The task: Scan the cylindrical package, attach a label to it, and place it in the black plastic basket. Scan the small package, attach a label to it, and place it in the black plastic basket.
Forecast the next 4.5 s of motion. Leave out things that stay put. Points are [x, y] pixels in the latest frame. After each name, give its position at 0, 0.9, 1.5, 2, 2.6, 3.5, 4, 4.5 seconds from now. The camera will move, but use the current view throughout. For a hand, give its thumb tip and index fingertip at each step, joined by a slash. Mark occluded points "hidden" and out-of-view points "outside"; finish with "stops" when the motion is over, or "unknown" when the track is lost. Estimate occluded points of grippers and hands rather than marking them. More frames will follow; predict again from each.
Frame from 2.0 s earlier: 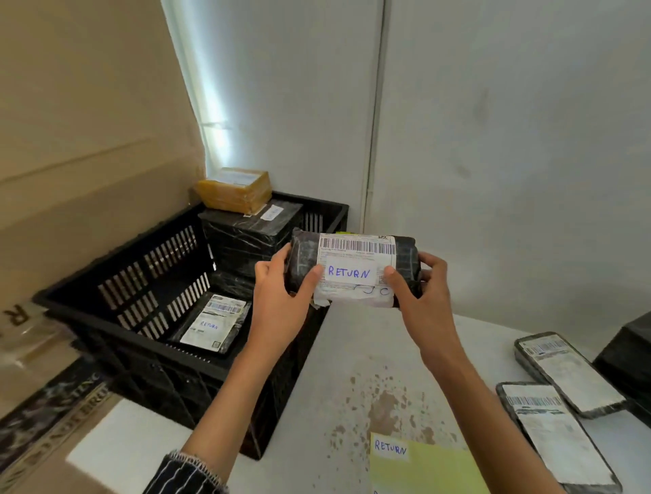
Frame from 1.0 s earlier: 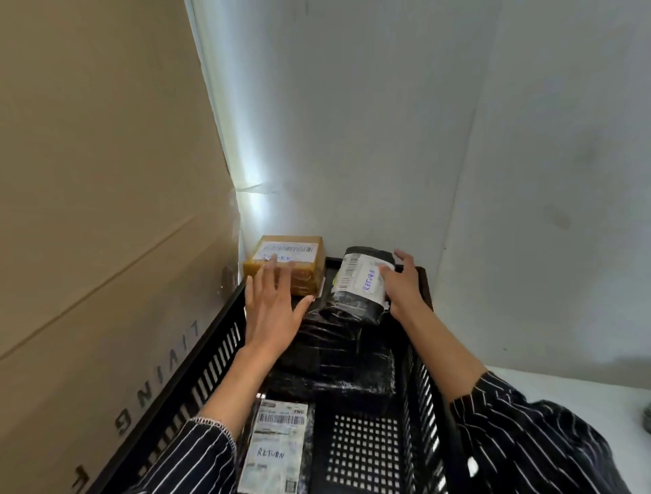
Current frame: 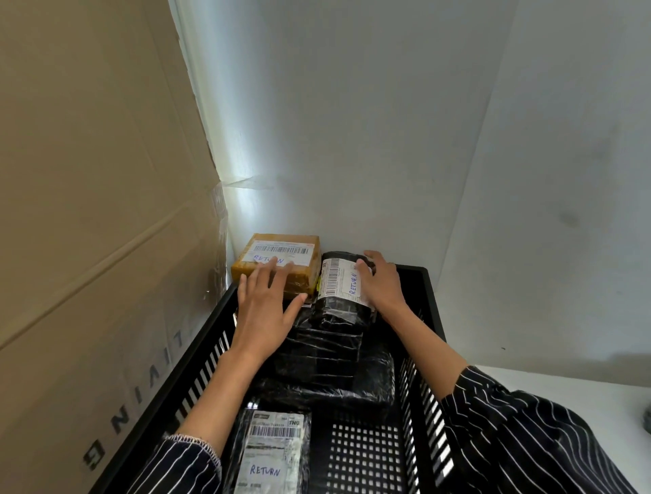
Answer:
left hand: [304, 289]/[291, 256] outside outside outside outside outside outside outside
right hand: [358, 260]/[361, 251] outside outside outside outside outside outside outside

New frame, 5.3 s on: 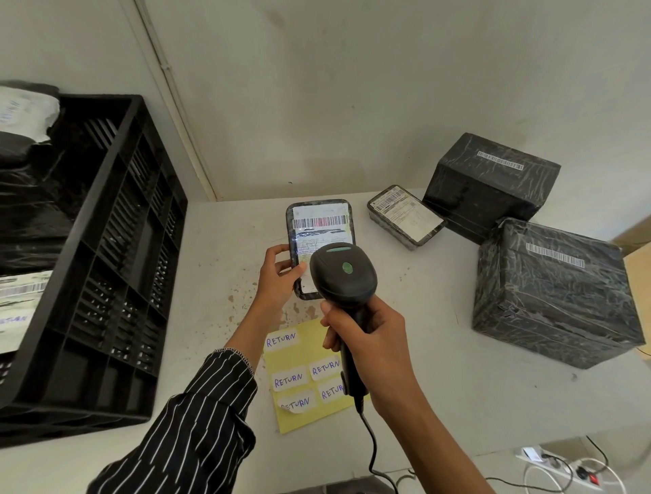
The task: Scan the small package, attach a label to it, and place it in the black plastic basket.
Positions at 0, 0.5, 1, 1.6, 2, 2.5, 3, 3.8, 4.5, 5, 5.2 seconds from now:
small flat black package with white shipping label: [321, 239] [321, 239] [283, 277] [270, 282] stops
black handheld barcode scanner: [349, 304] [348, 304] [399, 345] [406, 345] stops
white RETURN sticker label: [296, 403] [296, 403] [296, 403] [296, 403] [311, 389] [329, 371] [354, 349] [278, 343] [272, 287] stops
left hand: [304, 264]/[291, 246] [302, 264]/[290, 247] [269, 288]/[254, 283] [277, 372]/[280, 349] [289, 411]/[287, 376] [289, 412]/[284, 358] [275, 403]/[279, 358] [272, 342]/[280, 329] [256, 288]/[254, 281] [256, 295]/[248, 285] [253, 295]/[249, 283]
right hand: [324, 304]/[325, 307] [323, 307]/[324, 309] [391, 361]/[398, 350] [297, 411]/[302, 404] [292, 418]/[295, 407] [339, 369]/[341, 375] [356, 345]/[355, 353] [278, 349]/[280, 334] [283, 277]/[286, 281] [279, 278]/[283, 282] [279, 280]/[284, 282]

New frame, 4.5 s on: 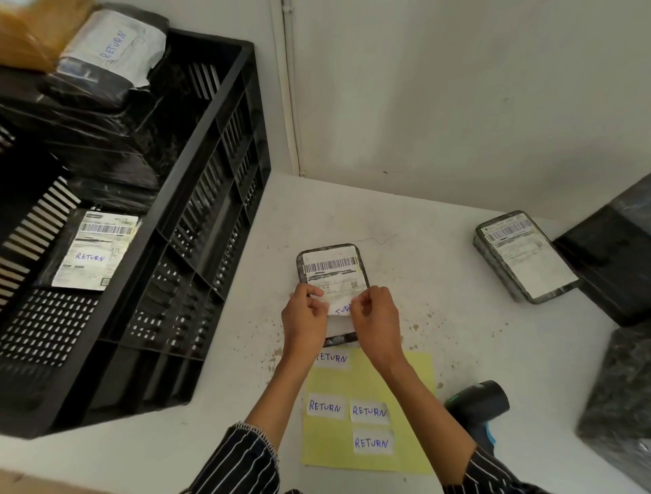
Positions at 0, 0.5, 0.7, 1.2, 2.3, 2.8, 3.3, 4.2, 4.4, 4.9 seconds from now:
small flat black package with white shipping label: [335, 288] [335, 288] [335, 288] [334, 293] [342, 294] [351, 273] [308, 237] [57, 159] [108, 204] [123, 242]
white RETURN sticker label: [341, 308] [335, 308] [335, 307] [334, 308] [345, 306] [347, 296] [303, 284] outside [56, 214] [76, 252]
left hand: [323, 302]/[323, 294] [319, 307]/[315, 295] [317, 306]/[316, 294] [321, 297]/[311, 293] [332, 302]/[306, 281] [328, 276]/[312, 245] [273, 288]/[214, 210] outside outside outside
right hand: [356, 298]/[358, 304] [350, 296]/[354, 302] [349, 298]/[354, 302] [347, 290]/[364, 287] [361, 292]/[366, 285] [372, 278]/[382, 275] [344, 270]/[356, 248] [23, 150]/[56, 149] [72, 192]/[105, 190] [97, 236]/[124, 230]

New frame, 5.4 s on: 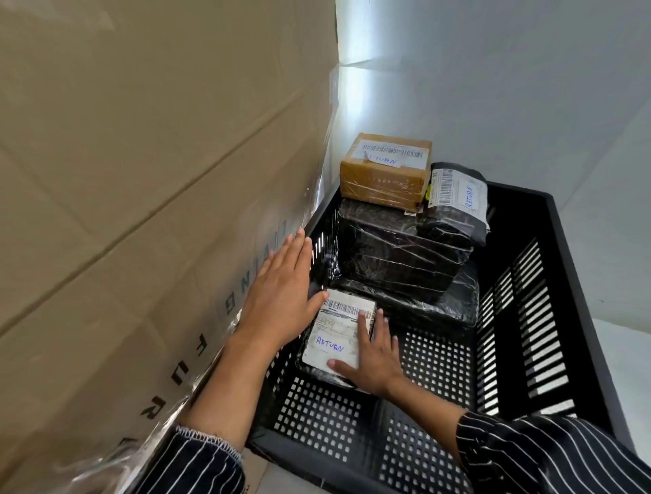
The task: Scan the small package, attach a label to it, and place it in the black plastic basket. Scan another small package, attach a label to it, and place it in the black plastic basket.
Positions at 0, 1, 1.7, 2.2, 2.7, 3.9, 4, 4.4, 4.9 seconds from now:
left hand: [332, 283]/[308, 223] [544, 354]/[533, 321] outside outside outside outside outside outside outside
right hand: [326, 362]/[364, 309] [606, 394]/[600, 391] outside outside outside outside outside outside outside

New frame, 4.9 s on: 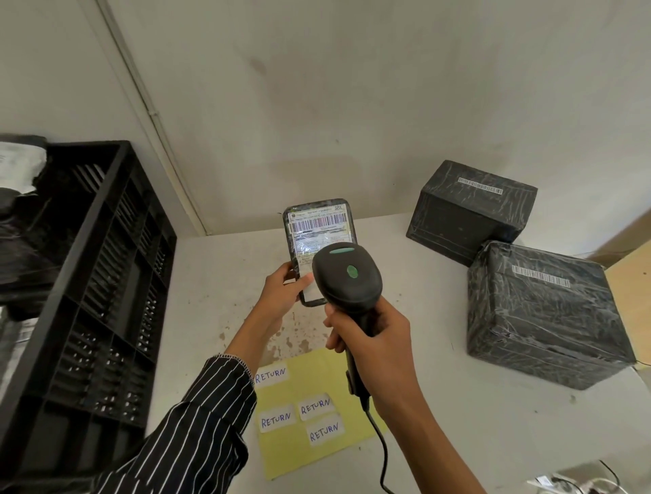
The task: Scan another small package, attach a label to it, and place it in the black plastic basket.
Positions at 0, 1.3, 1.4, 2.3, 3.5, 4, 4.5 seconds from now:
small flat black package with white shipping label: [321, 239] [279, 294] [268, 302] [262, 306] stops
black handheld barcode scanner: [353, 306] [404, 358] [404, 360] [409, 350] stops
white RETURN sticker label: [316, 406] [316, 406] [316, 406] [313, 405] [266, 319] [262, 314] [262, 316]
left hand: [308, 278]/[302, 260] [273, 312]/[268, 313] [263, 320]/[260, 322] [310, 431]/[315, 369] [262, 327]/[261, 325] [254, 322]/[245, 315] [255, 323]/[246, 318]
right hand: [327, 310]/[330, 306] [400, 373]/[407, 362] [399, 375]/[408, 363] [330, 397]/[330, 402] [279, 322]/[284, 315] [273, 302]/[279, 302] [273, 303]/[281, 303]

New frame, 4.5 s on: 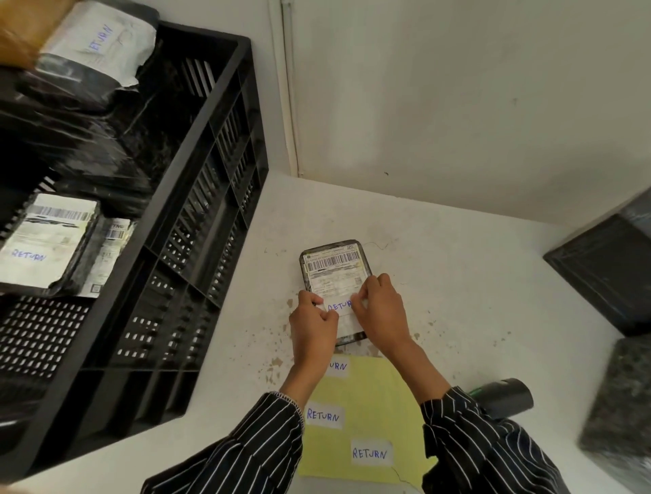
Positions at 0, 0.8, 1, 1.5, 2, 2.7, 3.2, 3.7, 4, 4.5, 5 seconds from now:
small flat black package with white shipping label: [339, 289] [341, 292] [340, 291] [340, 291] [340, 290] [342, 294] [350, 318] outside outside outside outside
white RETURN sticker label: [340, 305] [343, 305] [342, 305] [343, 305] [345, 305] [345, 307] [344, 316] [105, 312] outside [16, 213] [31, 237]
left hand: [330, 309]/[323, 301] [333, 313]/[313, 301] [328, 313]/[304, 298] [319, 302]/[318, 306] [327, 297]/[314, 301] [327, 303]/[325, 299] [307, 317]/[313, 302] outside/[3, 278] outside outside outside
right hand: [356, 292]/[363, 294] [364, 307]/[368, 282] [351, 313]/[365, 280] [332, 341]/[325, 309] [342, 311]/[365, 290] [373, 293]/[369, 278] [401, 309]/[396, 276] [198, 282]/[204, 213] outside/[9, 168] [32, 212]/[72, 200] [46, 233]/[74, 224]

